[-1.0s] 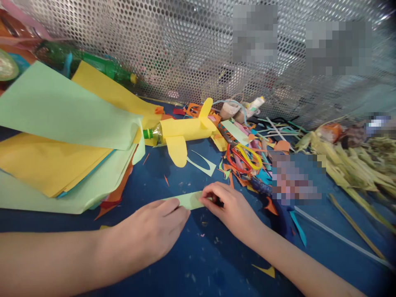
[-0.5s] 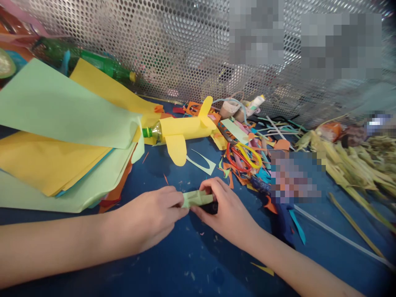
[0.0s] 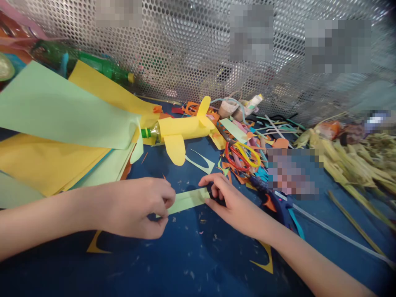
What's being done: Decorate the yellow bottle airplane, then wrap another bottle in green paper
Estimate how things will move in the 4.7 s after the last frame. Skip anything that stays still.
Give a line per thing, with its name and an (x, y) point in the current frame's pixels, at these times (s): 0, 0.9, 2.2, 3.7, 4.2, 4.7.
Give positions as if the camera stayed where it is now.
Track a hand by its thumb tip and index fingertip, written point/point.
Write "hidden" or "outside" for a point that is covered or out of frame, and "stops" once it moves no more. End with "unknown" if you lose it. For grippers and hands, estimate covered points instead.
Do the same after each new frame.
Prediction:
light green paper strip: (184, 201) (184, 202) (195, 230) (193, 206) (202, 199) (172, 100)
red and yellow scissors: (240, 153) (240, 153) (240, 153) (237, 151) (264, 136) (247, 181)
left hand: (165, 215)/(157, 227) (161, 218)/(149, 231) (188, 224)/(201, 181) (186, 200)/(194, 173) (194, 190)/(203, 157) (160, 93)/(160, 50)
right hand: (209, 198)/(202, 188) (214, 195)/(203, 191) (212, 197)/(211, 204) (236, 156)/(243, 156) (252, 135)/(242, 141) (250, 180)/(213, 174)

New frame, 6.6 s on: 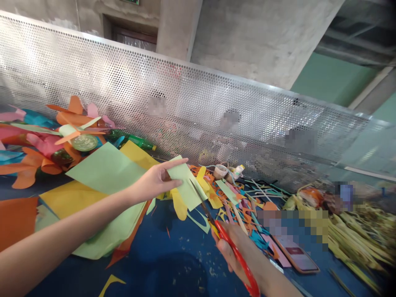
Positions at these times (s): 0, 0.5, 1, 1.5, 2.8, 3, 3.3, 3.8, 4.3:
light green paper strip: (187, 182) (187, 182) (186, 185) (195, 203) (196, 199) (195, 199) (198, 210) (199, 214) (200, 214)
left hand: (184, 182)/(188, 160) (184, 182)/(188, 159) (183, 183)/(186, 157) (191, 201)/(197, 168) (192, 195)/(194, 163) (190, 191)/(192, 163) (194, 202)/(197, 170) (194, 205)/(196, 168) (194, 205)/(187, 162)
right hand: (215, 242)/(222, 246) (215, 237)/(223, 245) (213, 240)/(222, 251) (217, 248)/(215, 255) (217, 242)/(218, 253) (216, 239)/(215, 251) (217, 243)/(209, 251) (216, 242)/(204, 252) (210, 237)/(205, 248)

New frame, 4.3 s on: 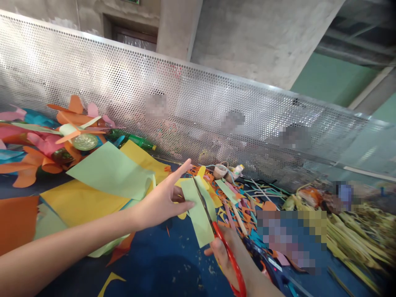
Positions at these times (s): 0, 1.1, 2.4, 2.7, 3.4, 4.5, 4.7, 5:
light green paper strip: (199, 213) (177, 195) (178, 207) (172, 197) (183, 227) (197, 264) stops
red and yellow scissors: (218, 233) (218, 232) (212, 235) (240, 208) (228, 209) (233, 213) stops
yellow bottle airplane: (210, 190) (210, 190) (210, 190) (210, 190) (210, 190) (182, 187) (184, 187) (187, 191)
dark blue hot glue gun: (261, 253) (261, 253) (261, 253) (261, 253) (261, 253) (261, 253) (261, 253) (268, 260)
left hand: (193, 204)/(187, 162) (191, 186)/(187, 194) (193, 203)/(190, 211) (189, 187)/(187, 198) (197, 222)/(197, 211) (175, 177)/(167, 180) (174, 185)/(165, 187) (175, 194)/(168, 185)
right hand: (210, 235)/(204, 246) (210, 232)/(211, 242) (198, 234)/(211, 248) (228, 197)/(234, 216) (224, 209)/(225, 203) (215, 240)/(215, 243) (248, 240)/(258, 253) (260, 266)/outside

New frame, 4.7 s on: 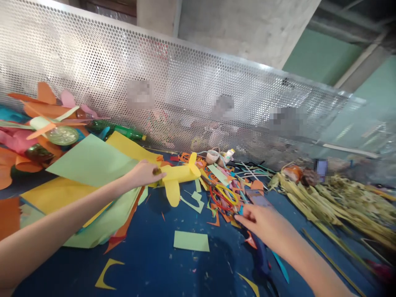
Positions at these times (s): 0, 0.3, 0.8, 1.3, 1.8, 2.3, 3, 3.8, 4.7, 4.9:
yellow bottle airplane: (176, 174) (179, 178) (178, 180) (183, 187) (179, 189) (178, 192) (176, 192) (178, 192) (181, 192) (182, 189)
dark blue hot glue gun: (260, 246) (254, 231) (267, 244) (263, 223) (203, 206) (192, 200) (194, 198) (204, 197) (228, 200) (258, 205)
left hand: (166, 174)/(158, 176) (168, 182)/(161, 174) (166, 181)/(160, 173) (172, 193)/(168, 177) (172, 198)/(170, 177) (173, 201)/(173, 183) (174, 202)/(172, 184) (172, 202)/(171, 185) (173, 201)/(171, 183) (173, 199)/(171, 181)
right hand: (237, 216)/(246, 225) (247, 235)/(265, 258) (265, 257)/(263, 255) (255, 237)/(253, 238) (199, 211)/(196, 214) (187, 205)/(187, 211) (189, 204)/(189, 215) (198, 203)/(198, 208) (222, 203)/(220, 217) (250, 207)/(244, 215)

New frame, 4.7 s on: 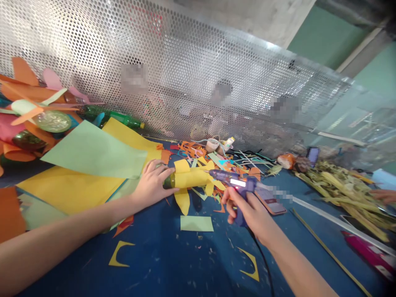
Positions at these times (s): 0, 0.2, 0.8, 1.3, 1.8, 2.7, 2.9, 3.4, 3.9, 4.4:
light green paper strip: (196, 224) (196, 224) (196, 224) (196, 224) (200, 215) (188, 177) (188, 177) (188, 176) (188, 176) (187, 172)
dark blue hot glue gun: (237, 185) (265, 189) (269, 211) (256, 210) stops
right hand: (229, 188)/(225, 201) (254, 191)/(247, 198) (261, 203)/(266, 231) (213, 210)/(213, 213) (211, 207)/(209, 209) (194, 171)/(193, 172) (194, 170)/(193, 172) (195, 170)/(194, 171) (194, 170)/(194, 171) (197, 166)/(196, 167)

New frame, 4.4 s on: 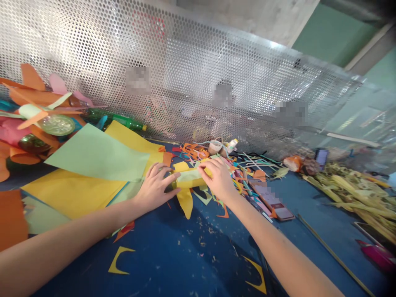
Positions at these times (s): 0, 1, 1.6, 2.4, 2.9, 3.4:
dark blue hot glue gun: (262, 217) (262, 217) (264, 224) (286, 226) (222, 204) (204, 201)
right hand: (199, 169)/(198, 170) (203, 181)/(201, 165) (254, 233)/(266, 246) (268, 247)/(269, 236) (212, 218)/(209, 212) (195, 206)/(199, 220)

